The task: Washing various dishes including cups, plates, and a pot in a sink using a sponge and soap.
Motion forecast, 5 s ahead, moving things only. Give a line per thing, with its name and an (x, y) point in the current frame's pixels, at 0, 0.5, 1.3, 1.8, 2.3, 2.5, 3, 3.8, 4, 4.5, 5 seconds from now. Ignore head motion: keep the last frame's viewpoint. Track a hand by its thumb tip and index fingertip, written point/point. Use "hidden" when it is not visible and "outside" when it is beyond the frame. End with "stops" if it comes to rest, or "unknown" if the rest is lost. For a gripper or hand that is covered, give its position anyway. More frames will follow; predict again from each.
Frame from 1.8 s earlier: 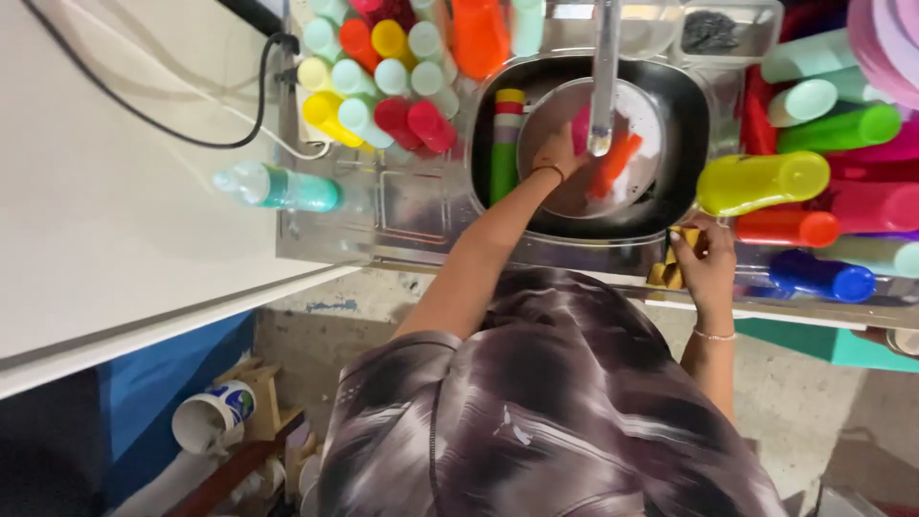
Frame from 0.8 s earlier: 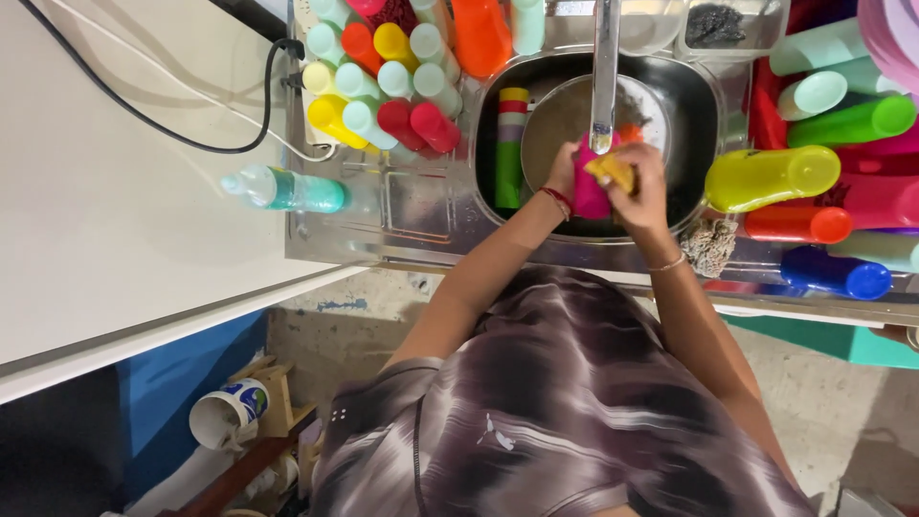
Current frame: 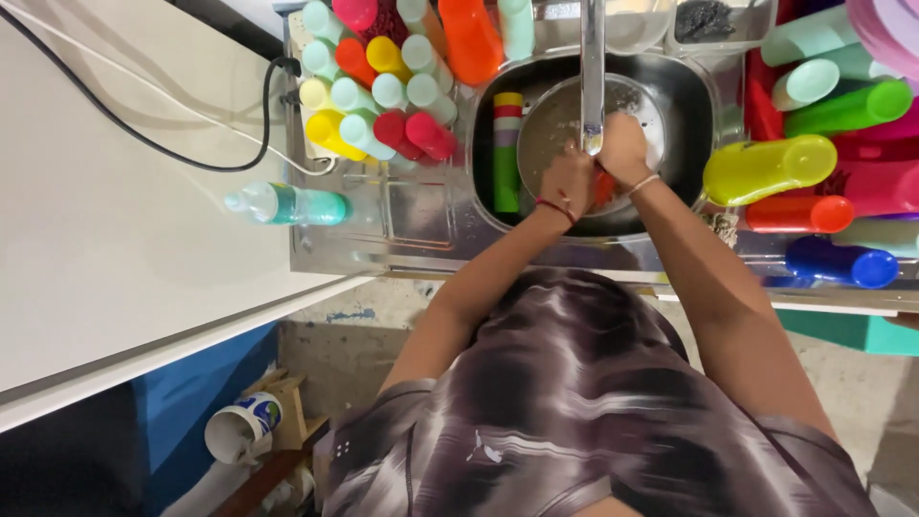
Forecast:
pink plastic cup: (571, 189) (550, 177) (569, 155) (580, 147) (578, 142) (575, 133) (578, 160) (556, 178) (540, 176) (344, 175) (314, 168)
yellow and green sponge: hidden hidden (657, 141) (660, 159) (665, 168) (663, 171) (659, 174) (658, 169) (658, 169) (652, 169) (659, 172)
left hand: (587, 179)/(580, 149) (574, 157)/(572, 139) (598, 175)/(579, 127) (612, 157)/(579, 118) (574, 103)/(593, 110) (569, 95)/(591, 104) (601, 183)/(579, 131) (561, 190)/(575, 160) (548, 194)/(549, 156) (329, 164)/(326, 145) (378, 154)/(367, 133)
right hand: (597, 130)/(602, 138) (581, 126)/(593, 132) (698, 105)/(667, 120) (704, 119)/(675, 143) (711, 129)/(679, 152) (710, 132)/(677, 154) (704, 135)/(672, 156) (702, 138)/(663, 151) (698, 137)/(659, 147) (692, 137)/(654, 145) (700, 144)/(663, 135)

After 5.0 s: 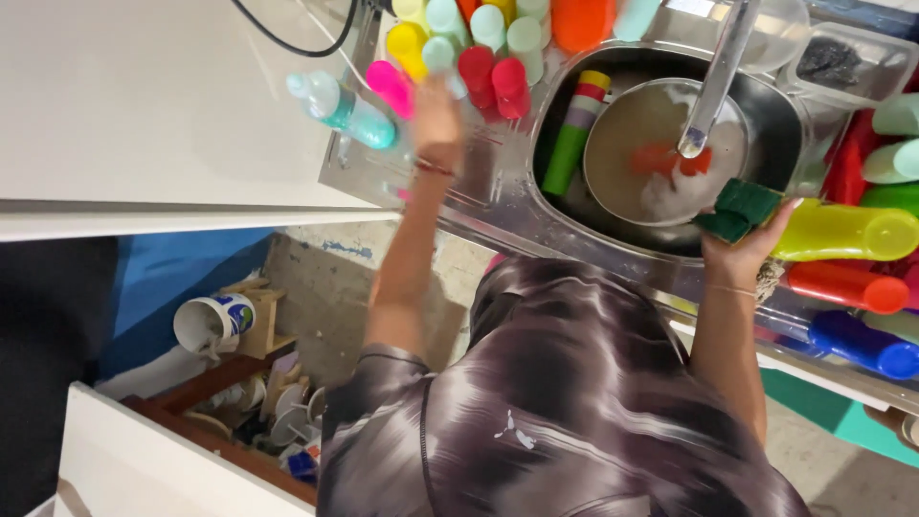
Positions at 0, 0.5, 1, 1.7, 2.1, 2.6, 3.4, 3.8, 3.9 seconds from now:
yellow and green sponge: (740, 210) (769, 217) (628, 152) (621, 122) (641, 131) (675, 145) (725, 165) (703, 272) (708, 273)
green plastic cup: (564, 159) (572, 142) (553, 178) (523, 192) (600, 163) (634, 166) (642, 174) (662, 160) (644, 141)
purple plastic cup: (580, 118) (578, 117) (572, 143) (561, 140) stops
mint plastic cup: (586, 105) (584, 103) (585, 125) (575, 106) stops
left hand: (453, 97)/(449, 71) (581, 175)/(552, 125) (560, 209)/(544, 162) (538, 218)/(514, 174) (613, 130)/(604, 132) (620, 206)/(631, 141) (655, 181)/(652, 149) (667, 183)/(662, 124) (666, 172)/(654, 113)
right hand: (796, 196)/(757, 174) (784, 210)/(763, 198) (575, 167)/(609, 139) (597, 99)/(620, 109) (628, 149)/(641, 150) (646, 138)/(647, 146) (719, 139)/(722, 141) (687, 243)/(705, 240) (688, 256)/(710, 253)

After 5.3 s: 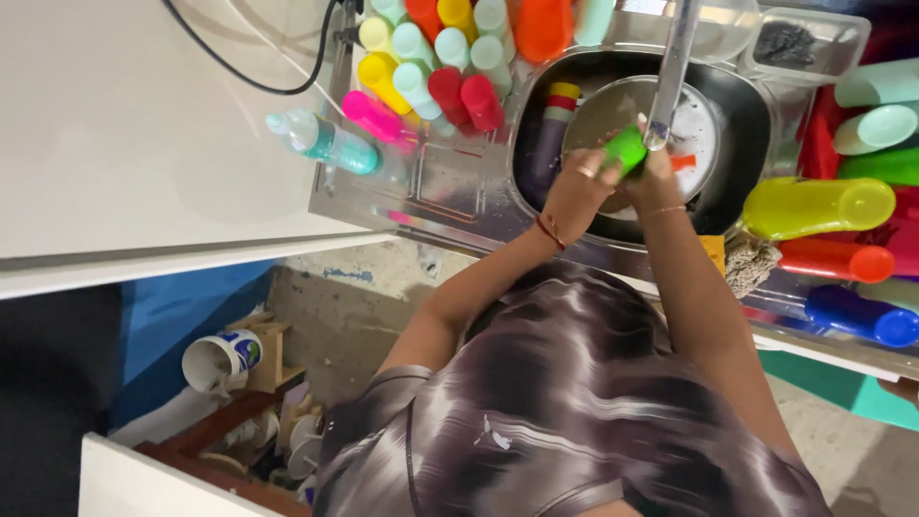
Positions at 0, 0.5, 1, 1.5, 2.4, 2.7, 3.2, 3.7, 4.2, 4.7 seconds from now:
yellow and green sponge: (711, 254) (711, 254) (711, 254) (711, 254) (711, 254) (711, 254) (717, 231) (708, 152) (712, 102) (712, 148)
green plastic cup: (623, 151) (581, 170) (407, 117) stops
purple plastic cup: (547, 149) (547, 149) (547, 149) (556, 137) (538, 210) (532, 186) (636, 152) (628, 189) (642, 168) (610, 175)
mint plastic cup: (557, 115) (557, 115) (557, 115) (562, 115) (563, 142) (549, 131) (557, 145) stops
red plastic cup: (561, 102) (561, 102) (561, 102) (566, 104) (585, 101) (568, 93) (568, 106) stops
yellow plastic cup: (564, 90) (564, 90) (564, 90) (569, 91) (591, 88) (575, 80) (571, 93) stops
left hand: (617, 180)/(623, 161) (585, 183)/(596, 172) (404, 117)/(391, 83) (549, 167)/(544, 125) (547, 209)/(542, 204) (551, 205)/(519, 177) (650, 184)/(631, 129) (650, 136)/(664, 149) (681, 184)/(662, 125) (617, 168)/(647, 140)
right hand: (642, 118)/(631, 124) (630, 144)/(630, 135) (633, 159)/(637, 156) (633, 180)/(639, 165) (549, 106)/(553, 117) (564, 102)/(604, 97) (686, 248)/(708, 230) (640, 176)/(650, 156) (722, 104)/(703, 100) (641, 138)/(657, 135)

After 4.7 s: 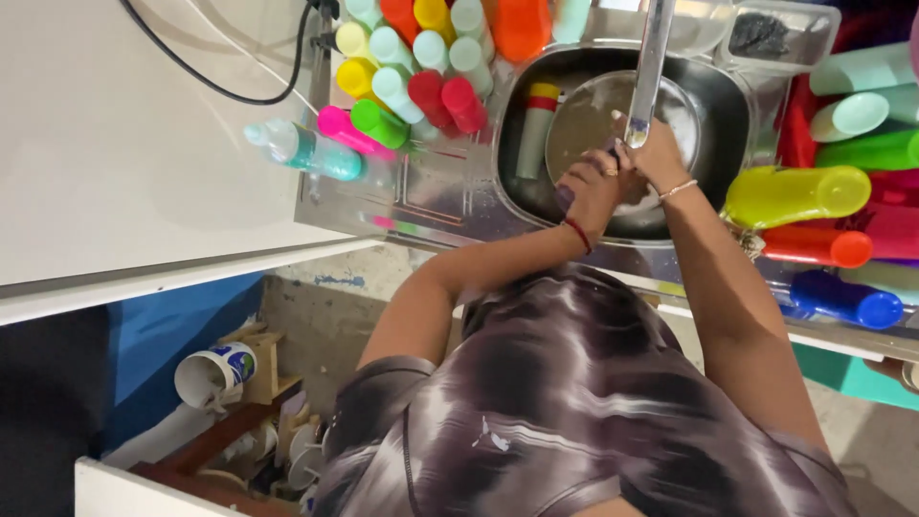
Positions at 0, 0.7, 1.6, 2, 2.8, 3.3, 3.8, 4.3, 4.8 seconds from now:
yellow and green sponge: (674, 159) (680, 198) (696, 281) stops
purple plastic cup: (586, 180) (618, 179) (628, 170) (600, 170) (593, 188) (589, 173) (416, 151) (408, 135) (408, 135)
left hand: (593, 172)/(620, 144) (631, 199)/(622, 149) (626, 205)/(614, 136) (596, 195)/(574, 166) (564, 173)/(585, 184) (584, 199)/(605, 181) (407, 150)/(421, 120) (530, 162)/(532, 139) (538, 183)/(504, 140)
right hand: (616, 141)/(631, 137) (674, 175)/(686, 165) (597, 168)/(638, 138) (636, 136)/(621, 134) (602, 162)/(648, 128) (618, 168)/(631, 160) (645, 178)/(650, 169) (652, 192)/(663, 177) (583, 201)/(588, 182)

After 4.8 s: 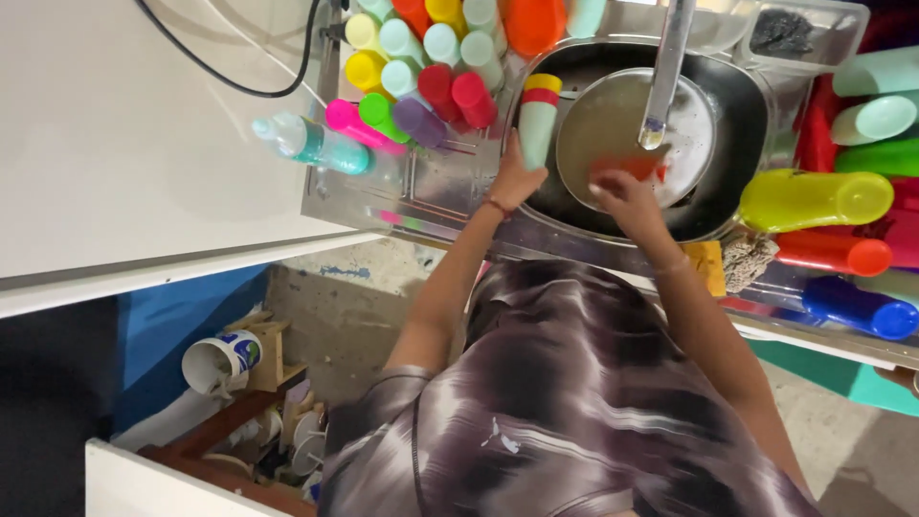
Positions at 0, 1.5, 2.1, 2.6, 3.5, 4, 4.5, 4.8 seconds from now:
yellow and green sponge: (704, 266) (691, 241) (628, 119) (648, 179) (680, 270) (693, 254) stops
mint plastic cup: (536, 135) (614, 148) (607, 166) (618, 166) (619, 135) (608, 139) (580, 147) (456, 132)
yellow plastic cup: (543, 83) (572, 75) stops
left hand: (547, 172)/(514, 128) (647, 155)/(622, 127) (633, 178)/(611, 140) (623, 200)/(622, 134) (639, 166)/(611, 105) (610, 171)/(590, 121) (565, 179)/(593, 157) (455, 136)/(468, 113)
right hand: (592, 190)/(599, 172) (676, 255)/(700, 243) (635, 124)/(635, 127) (613, 125)/(638, 134) (668, 259)/(700, 249) (628, 108)/(614, 108) (636, 132)/(662, 128) (640, 158)/(665, 147)

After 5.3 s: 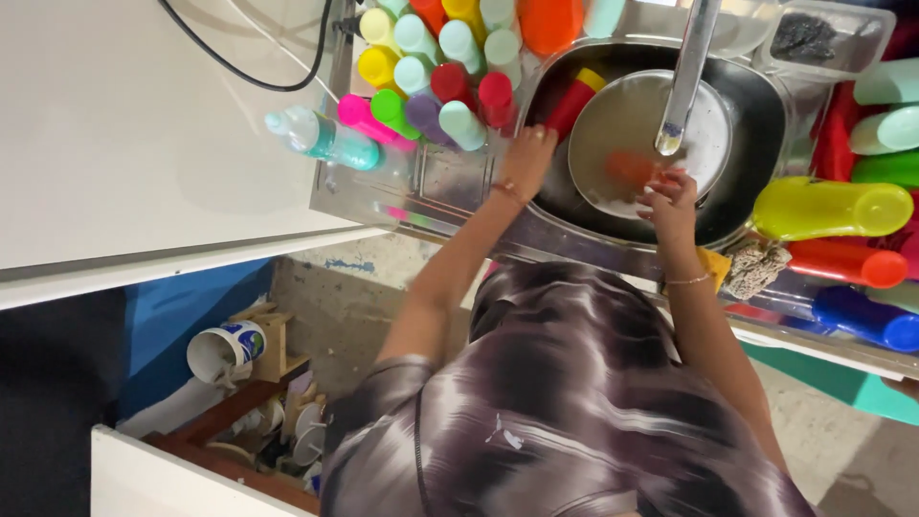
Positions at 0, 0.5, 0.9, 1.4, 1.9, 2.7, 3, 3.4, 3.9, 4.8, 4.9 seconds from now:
yellow and green sponge: (712, 269) (712, 269) (712, 269) (712, 269) (712, 269) (635, 163) (649, 111) (664, 124) (685, 141) (694, 267) (694, 267)
red plastic cup: (567, 109) (562, 133) (544, 183) (526, 204) (541, 185) (643, 172) (624, 179) (621, 152) (625, 172) (636, 157) (635, 151)
yellow plastic cup: (590, 79) (576, 94) (555, 141) (547, 160) (562, 127) stops
left hand: (547, 144)/(554, 133) (568, 175)/(551, 148) (563, 223)/(537, 193) (516, 241)/(499, 208) (540, 219)/(518, 177) (634, 147)/(639, 153) (649, 168)/(638, 148) (610, 170)/(626, 130) (624, 148)/(640, 167) (641, 151)/(650, 151) (650, 174)/(629, 135)
right hand: (649, 191)/(668, 171) (606, 207)/(615, 188) (547, 136)/(555, 139) (531, 135)/(564, 132) (570, 140)/(586, 128) (634, 175)/(649, 163) (660, 119)/(665, 113) (632, 109)/(635, 128) (704, 121)/(680, 126) (677, 268)/(717, 262) (679, 271)/(719, 263)

